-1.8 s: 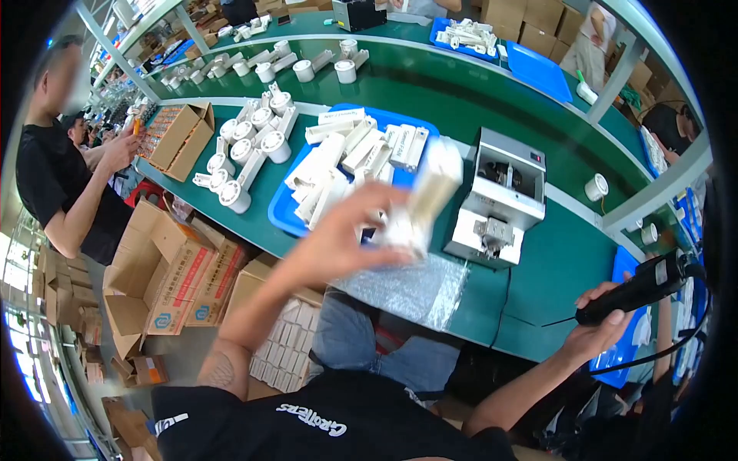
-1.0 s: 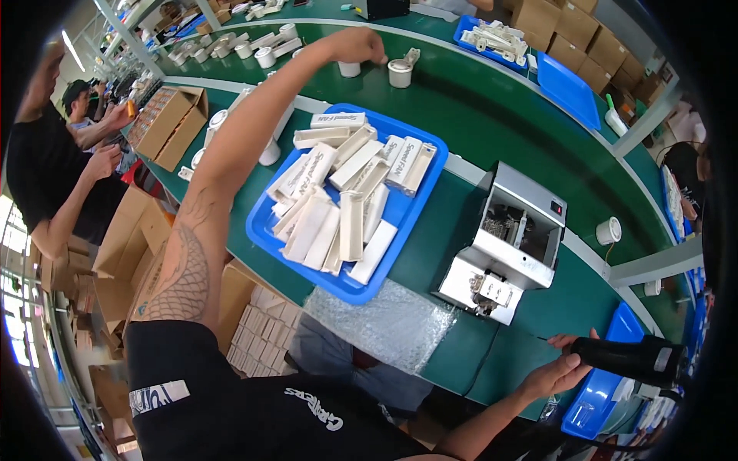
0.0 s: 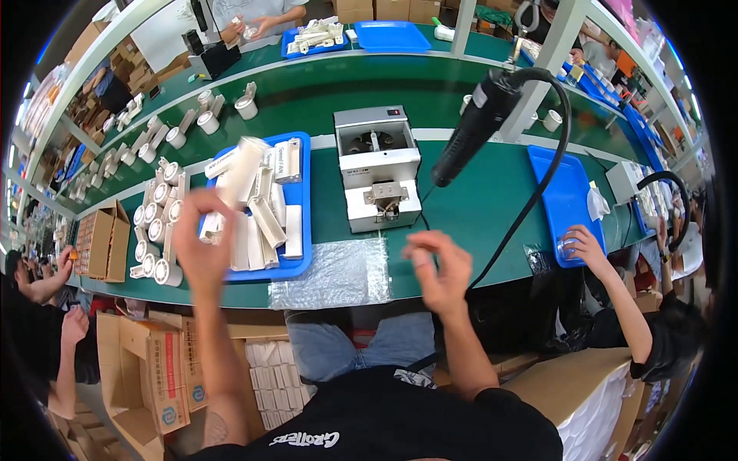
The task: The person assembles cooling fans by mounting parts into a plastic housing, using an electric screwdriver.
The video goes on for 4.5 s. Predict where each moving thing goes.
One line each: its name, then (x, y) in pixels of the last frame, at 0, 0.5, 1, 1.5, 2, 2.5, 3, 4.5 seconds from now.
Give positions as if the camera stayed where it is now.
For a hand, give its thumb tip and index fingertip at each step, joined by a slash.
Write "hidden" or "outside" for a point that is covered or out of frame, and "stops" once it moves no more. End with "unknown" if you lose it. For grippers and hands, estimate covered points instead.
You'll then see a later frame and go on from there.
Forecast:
white fan handle housing: (240, 173) (405, 259) (413, 253) (613, 211) (471, 96) (459, 136) (427, 223) (378, 233)
white cylindrical fan head: (467, 105) (467, 105) (467, 105) (467, 105) (470, 110) (430, 367) (330, 271) (354, 266)
left hand: (232, 211)/(224, 208) (377, 299)/(371, 296) (376, 313)/(373, 308) (376, 320)/(372, 317) (375, 313)/(372, 312) (362, 348)/(419, 299) (351, 274)/(341, 237) (372, 262)/(369, 241)
right hand: (413, 258)/(419, 228) (395, 263)/(397, 256) (399, 255)/(404, 244) (602, 206)/(597, 202) (463, 106)/(470, 91) (448, 382)/(404, 375) (414, 215)/(415, 209) (372, 244)/(378, 209)

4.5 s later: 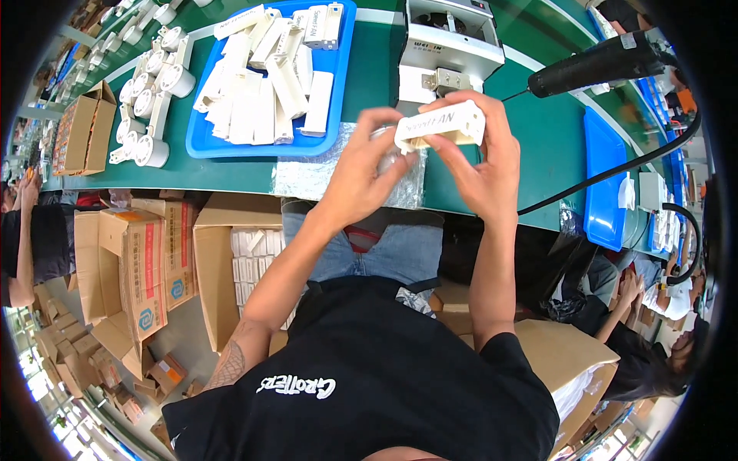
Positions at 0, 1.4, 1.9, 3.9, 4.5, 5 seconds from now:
black electric screwdriver: (597, 63) (597, 63) (597, 63) (569, 99) (515, 113) (573, 83)
white fan handle housing: (439, 126) (412, 107) (414, 127) (416, 117) (427, 119) (422, 112)
white cylindrical fan head: (390, 159) (391, 143) (383, 160) (400, 148) stops
left hand: (413, 159)/(414, 133) (410, 158)/(393, 116) (399, 165)/(394, 131) (411, 171)/(404, 121) stops
right hand: (426, 137)/(448, 97) (457, 129)/(467, 104) (394, 156)/(400, 139) unknown

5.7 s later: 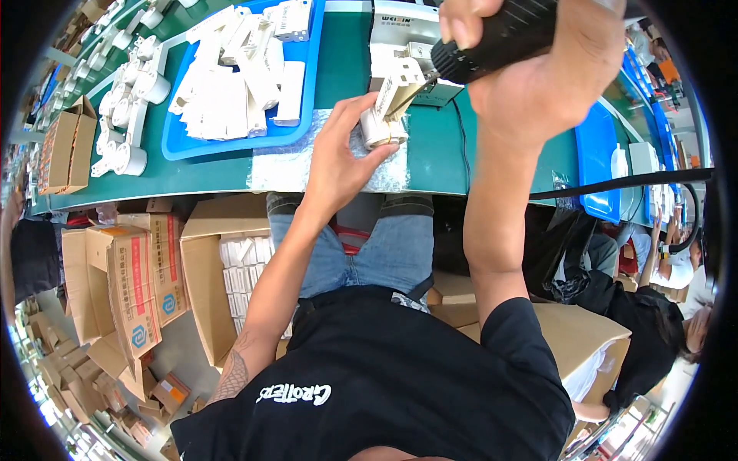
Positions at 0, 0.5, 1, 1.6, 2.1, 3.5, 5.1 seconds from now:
black electric screwdriver: (507, 35) (473, 29) outside (531, 34) (468, 23) (605, 86) (566, 12)
white fan handle housing: (398, 91) (399, 92) (395, 89) (397, 85) (397, 88) outside outside
white cylindrical fan head: (383, 128) (386, 129) (383, 126) (383, 125) (383, 127) outside outside
white cylindrical fan head: hidden hidden hidden hidden hidden (552, 17) (575, 38)
left hand: (393, 150)/(381, 97) (395, 151)/(382, 97) (395, 147)/(379, 97) (394, 145)/(380, 93) (394, 148)/(379, 96) outside (236, 98)/(258, 72)

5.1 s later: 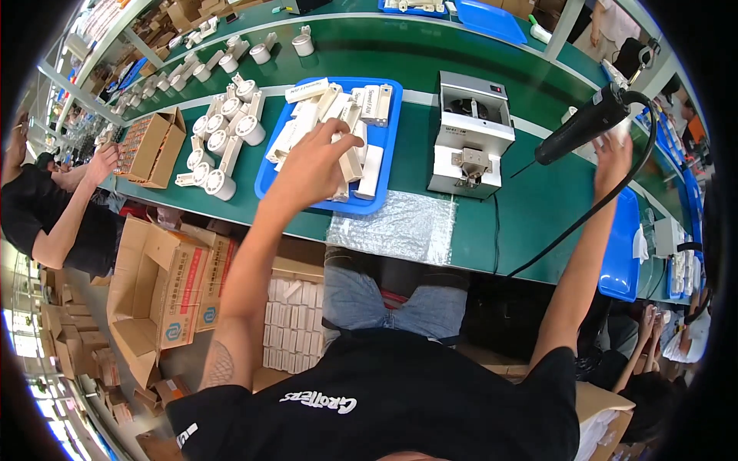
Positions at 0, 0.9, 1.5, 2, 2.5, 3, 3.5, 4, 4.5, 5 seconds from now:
white fan handle housing: (347, 159) (398, 155) (417, 173) (453, 197) (475, 213) (469, 224) (471, 219) (472, 183) (473, 195) (472, 211)
white cylindrical fan head: (617, 130) (442, 227) (434, 223) (441, 233) (440, 225) (439, 225) (441, 226) (447, 218) (442, 217) (443, 229)
left hand: (336, 165)/(356, 150) (397, 136)/(407, 136) (433, 182)/(421, 161) (459, 227)/(445, 189) (447, 247)/(449, 203) (446, 248)/(451, 204) (447, 249)/(453, 208) (455, 232)/(449, 201) (453, 232)/(444, 196) (451, 244)/(448, 202)
right hand: (606, 126)/(604, 117) (437, 259)/(431, 194) (442, 240)/(442, 201) (445, 216)/(452, 193) (460, 217)/(470, 204) (458, 222)/(464, 211) (459, 223)/(467, 209) (474, 225)/(480, 215) (472, 223)/(475, 217) (501, 226)/(494, 231)

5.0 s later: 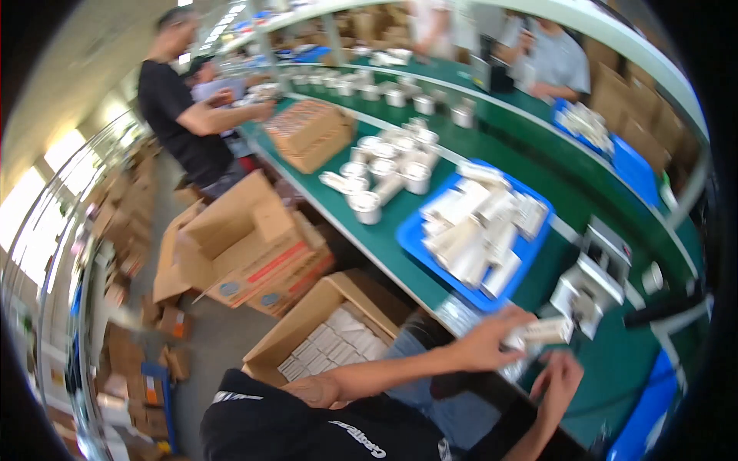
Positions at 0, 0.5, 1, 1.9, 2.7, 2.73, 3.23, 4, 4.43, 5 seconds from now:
black electric screwdriver: (666, 307) (667, 305) (644, 301) (618, 316) (628, 318) (629, 317) (638, 341) (631, 347) (633, 347) (629, 341)
white fan handle housing: (547, 332) (545, 326) (539, 308) (547, 309) (557, 315) (556, 315) (557, 317) (554, 315) (552, 313) (542, 313)
white cylindrical fan head: (514, 339) (521, 338) (521, 326) (525, 327) (524, 331) (523, 331) (527, 333) (524, 330) (523, 328) (513, 328)
left hand: (517, 354)/(531, 318) (516, 352)/(537, 317) (513, 343)/(531, 306) (518, 343)/(536, 304) (527, 345)/(543, 310) (527, 344)/(543, 309) (526, 347)/(544, 309) (524, 348)/(542, 309) (525, 346)/(541, 309) (513, 343)/(529, 305)
right hand: (562, 353)/(553, 355) (651, 308)/(666, 283) (674, 266)/(677, 245) (650, 292)/(657, 252) (647, 309)/(640, 296) (648, 310)/(640, 299) (648, 334)/(660, 306) (643, 340)/(646, 328) (640, 339)/(654, 313) (614, 346)/(627, 324)

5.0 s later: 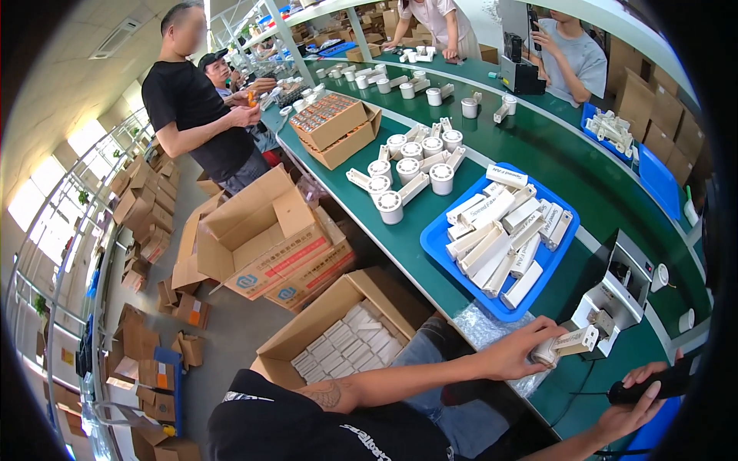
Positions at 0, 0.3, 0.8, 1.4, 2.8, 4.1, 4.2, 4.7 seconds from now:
black electric screwdriver: (654, 386) (661, 399) (660, 399) hidden hidden (645, 420) hidden hidden
white fan handle housing: (577, 341) (587, 346) (586, 343) (586, 348) (588, 349) (591, 353) (592, 358) (572, 346)
white cylindrical fan head: (545, 353) (554, 357) (553, 355) (554, 356) (555, 357) (557, 359) (560, 364) (550, 351)
left hand: (543, 369)/(565, 331) (553, 374)/(577, 335) (551, 375)/(577, 335) (553, 374)/(578, 336) (554, 373)/(578, 338) (553, 377)/(579, 341) (555, 380)/(580, 343) (544, 369)/(569, 337)

